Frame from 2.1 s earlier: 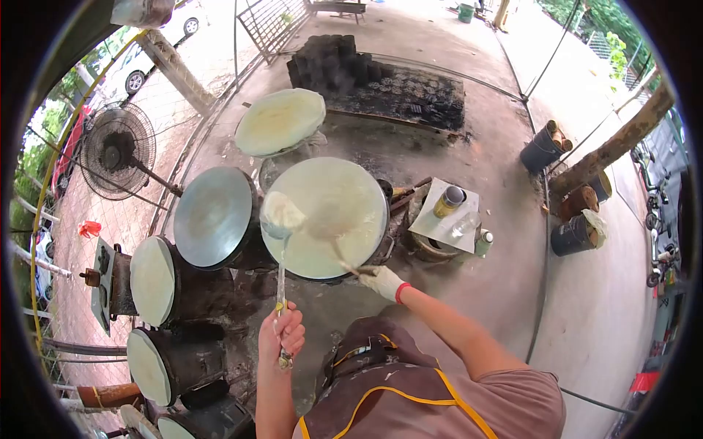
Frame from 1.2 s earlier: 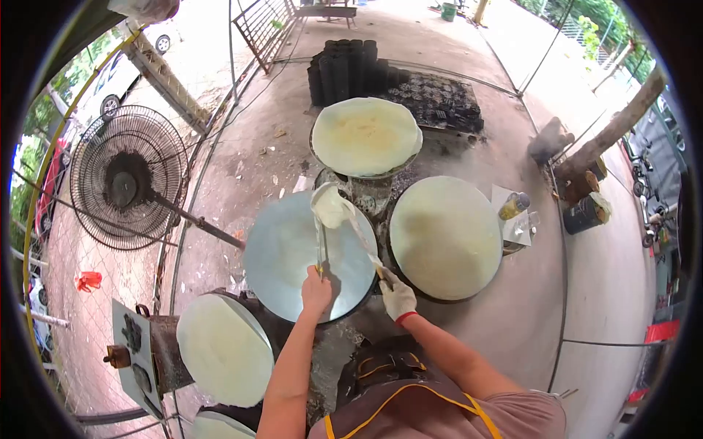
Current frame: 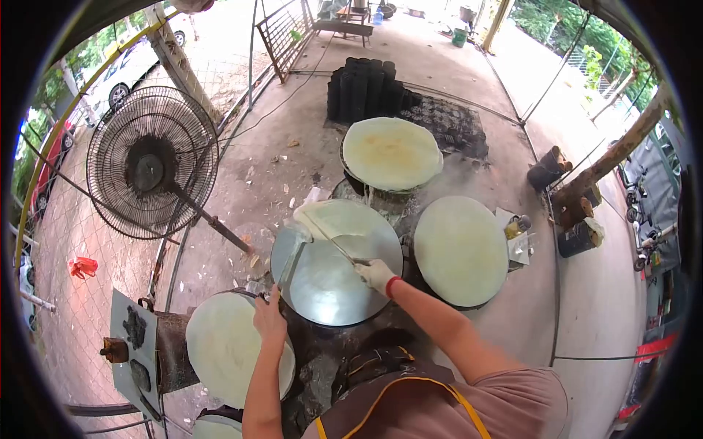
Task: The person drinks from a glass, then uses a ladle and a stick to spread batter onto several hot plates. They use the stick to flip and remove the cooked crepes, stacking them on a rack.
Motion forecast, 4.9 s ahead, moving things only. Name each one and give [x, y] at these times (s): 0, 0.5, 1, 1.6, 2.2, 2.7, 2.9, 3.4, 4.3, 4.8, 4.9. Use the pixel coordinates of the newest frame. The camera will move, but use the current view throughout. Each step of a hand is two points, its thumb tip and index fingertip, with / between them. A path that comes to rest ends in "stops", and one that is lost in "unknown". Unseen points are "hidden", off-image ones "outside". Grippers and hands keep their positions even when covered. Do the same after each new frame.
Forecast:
long-handled metal ladle: [289, 267] [277, 304] [255, 307] [271, 385] [297, 391] [295, 403] [287, 419] outside [335, 413] [364, 378] [362, 376]
flat wooden spreading stick: [343, 251] [369, 249] [327, 264] [367, 251] [355, 261] [376, 294] [370, 326] [328, 358] [405, 309] [412, 305] [412, 285]
left hand: [274, 312]/[274, 288] [276, 353]/[269, 332] [301, 348]/[293, 341] [324, 402]/[316, 398] [350, 407]/[340, 401] [342, 430]/[334, 421] outside outside outside/[367, 434] [400, 418]/[396, 405] [397, 417]/[393, 403]
right hand: [356, 270]/[354, 272] [367, 258]/[364, 254] [354, 266]/[351, 267] [386, 250]/[387, 253] [369, 255]/[368, 258] [402, 295]/[395, 293] [382, 341]/[376, 337] [329, 365]/[331, 360] [408, 319]/[406, 314] [430, 319]/[425, 312] [422, 297]/[422, 285]

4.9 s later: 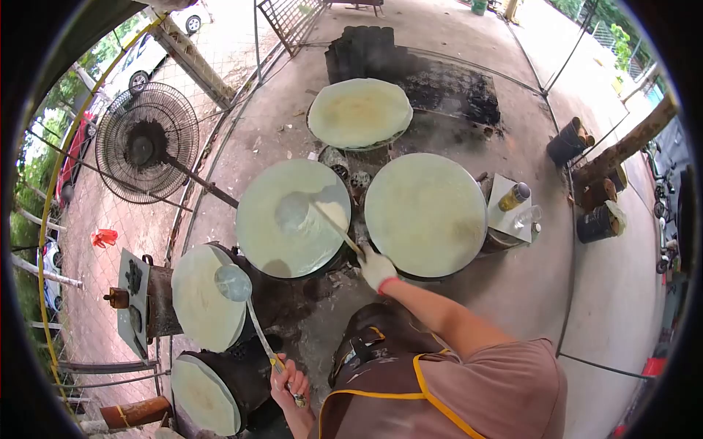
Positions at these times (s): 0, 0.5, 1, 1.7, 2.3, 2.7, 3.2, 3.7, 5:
long-handled metal ladle: [253, 316] [238, 322] [249, 314] [285, 316] [272, 275] [252, 281] [229, 375] outside [190, 406]
flat wooden spreading stick: [351, 244] [348, 218] [331, 225] [321, 202] [354, 237] [338, 243] [286, 290] [173, 361] [206, 305]
large round crepe with a browned centre: [204, 395] [204, 395] [204, 395] [204, 395] [204, 395] [204, 395] [204, 395] [204, 395] [165, 320]
left hand: [280, 370]/[282, 354] [263, 374]/[263, 360] [265, 361]/[269, 350] [302, 352]/[303, 347] [295, 300]/[293, 300] [274, 321]/[278, 316] [250, 399]/[252, 393] outside [205, 422]/[206, 417]
right hand: [360, 256]/[365, 245] [341, 238]/[344, 228] [332, 232]/[335, 226] [318, 212]/[320, 210] [360, 252]/[358, 249] [344, 254]/[341, 245] [297, 309]/[300, 307] [180, 367]/[184, 358] [179, 290]/[186, 282]

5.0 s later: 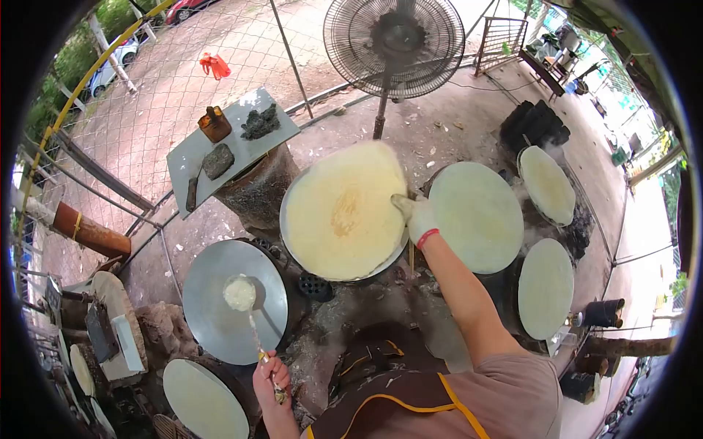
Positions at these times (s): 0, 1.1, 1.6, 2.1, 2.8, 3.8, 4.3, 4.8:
long-handled metal ladle: [254, 326] [435, 276] outside outside outside outside [372, 267] [367, 203]
flat wooden spreading stick: [411, 236] [539, 196] [408, 277] outside outside [371, 418] [415, 267] [411, 232]
large round crepe with a browned centre: [345, 211] [555, 185] hidden hidden hidden [548, 187] stops
left hand: [268, 359]/[271, 353] [449, 310]/[449, 303] outside outside outside outside [400, 323]/[391, 323] [361, 239]/[354, 233]
right hand: [394, 197]/[396, 195] [548, 206]/[548, 204] [432, 282]/[418, 268] outside outside [402, 411]/[386, 406] [426, 284]/[419, 271] [414, 257]/[419, 247]

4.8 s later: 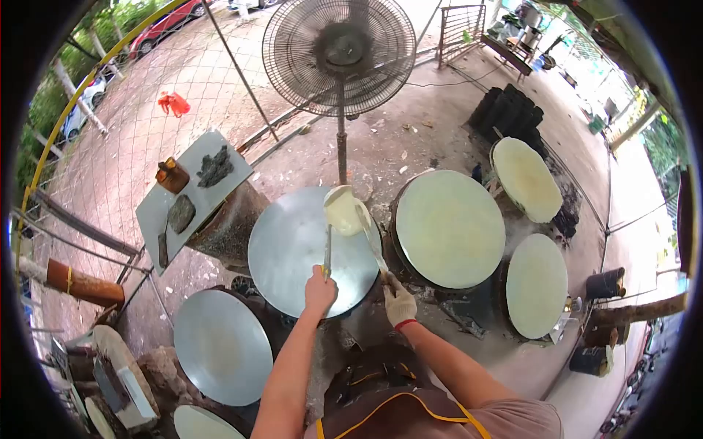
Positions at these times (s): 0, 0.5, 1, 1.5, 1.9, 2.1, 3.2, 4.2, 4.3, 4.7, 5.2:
long-handled metal ladle: [328, 239] [290, 233] [266, 244] [249, 272] [242, 280] [235, 279] [298, 326] [285, 333] [264, 344] [216, 414] [234, 419]
flat wooden spreading stick: [380, 261] [342, 258] [343, 260] [311, 250] [306, 257] [311, 247] [332, 245] [365, 306] [323, 339] [298, 344] [343, 331]
left hand: [328, 278]/[321, 272] [282, 270]/[278, 266] [256, 289]/[250, 268] [241, 326]/[236, 302] [257, 337]/[248, 325] [264, 329]/[261, 327] [337, 376]/[323, 371] [315, 390]/[307, 383] [300, 400]/[295, 393] outside outside
right hand: [387, 287]/[391, 274] [345, 275]/[342, 275] [343, 264]/[343, 258] [328, 265]/[327, 263] [326, 265]/[326, 264] [323, 255]/[322, 252] [334, 250]/[333, 252] [371, 329]/[367, 324] [333, 349]/[329, 343] [298, 355]/[302, 349] [339, 339]/[343, 336]

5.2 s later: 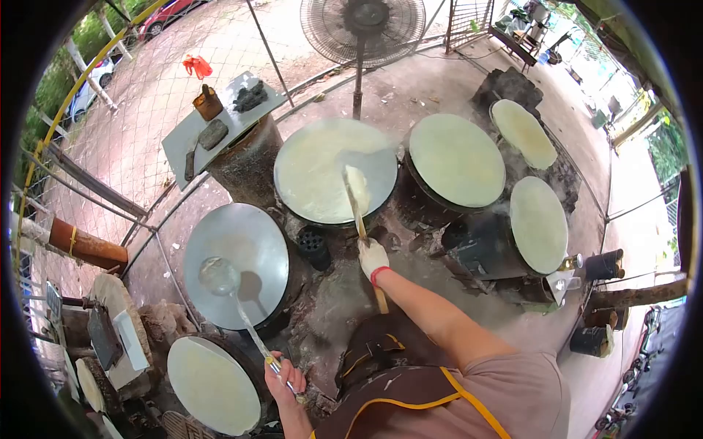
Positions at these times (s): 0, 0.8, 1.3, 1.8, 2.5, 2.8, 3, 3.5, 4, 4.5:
long-handled metal ladle: [242, 313] [354, 235] [350, 232] [337, 238] [361, 228] [344, 202] [356, 194] [351, 189] [231, 232] [216, 247]
flat wooden spreading stick: [362, 234] [400, 185] [390, 155] [390, 172] [384, 148] [413, 181] [391, 210] [380, 199] [333, 209] [261, 246]
left hand: [285, 364]/[278, 353] [397, 286]/[389, 278] [387, 288]/[377, 278] [362, 287]/[357, 279] [380, 261]/[379, 260] [369, 229]/[366, 232] [383, 216]/[380, 219] [364, 220]/[370, 218] [276, 269]/[272, 266] [233, 282]/[225, 278]
right hand: [358, 240]/[361, 242] [409, 197]/[409, 199] [395, 161]/[397, 168] [398, 182]/[394, 180] [388, 157]/[384, 157] [415, 181]/[408, 184] [395, 213]/[389, 213] [394, 200]/[387, 197] [344, 218]/[340, 213] [273, 260]/[274, 249]

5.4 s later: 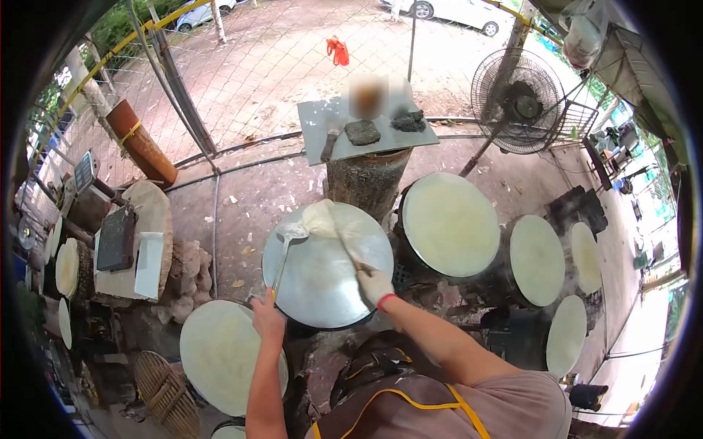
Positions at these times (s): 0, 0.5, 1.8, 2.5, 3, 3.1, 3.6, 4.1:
long-handled metal ladle: [282, 261] [278, 292] [282, 366] [312, 377] [320, 385] [317, 390] [293, 434] outside
flat wooden spreading stick: [351, 255] [331, 259] [326, 260] [357, 240] [373, 268] [372, 287] [337, 346] [360, 342]
left hand: [272, 310]/[267, 288] [280, 348]/[272, 325] [332, 381]/[322, 377] [361, 388]/[349, 385] [366, 401]/[355, 396] [360, 409]/[351, 401] outside outside
right hand: [361, 272]/[362, 265] [353, 270]/[350, 270] [341, 255]/[344, 259] [365, 238]/[361, 241] [385, 265]/[381, 267] [394, 281]/[391, 284] [341, 356]/[338, 349] [357, 358]/[357, 355]

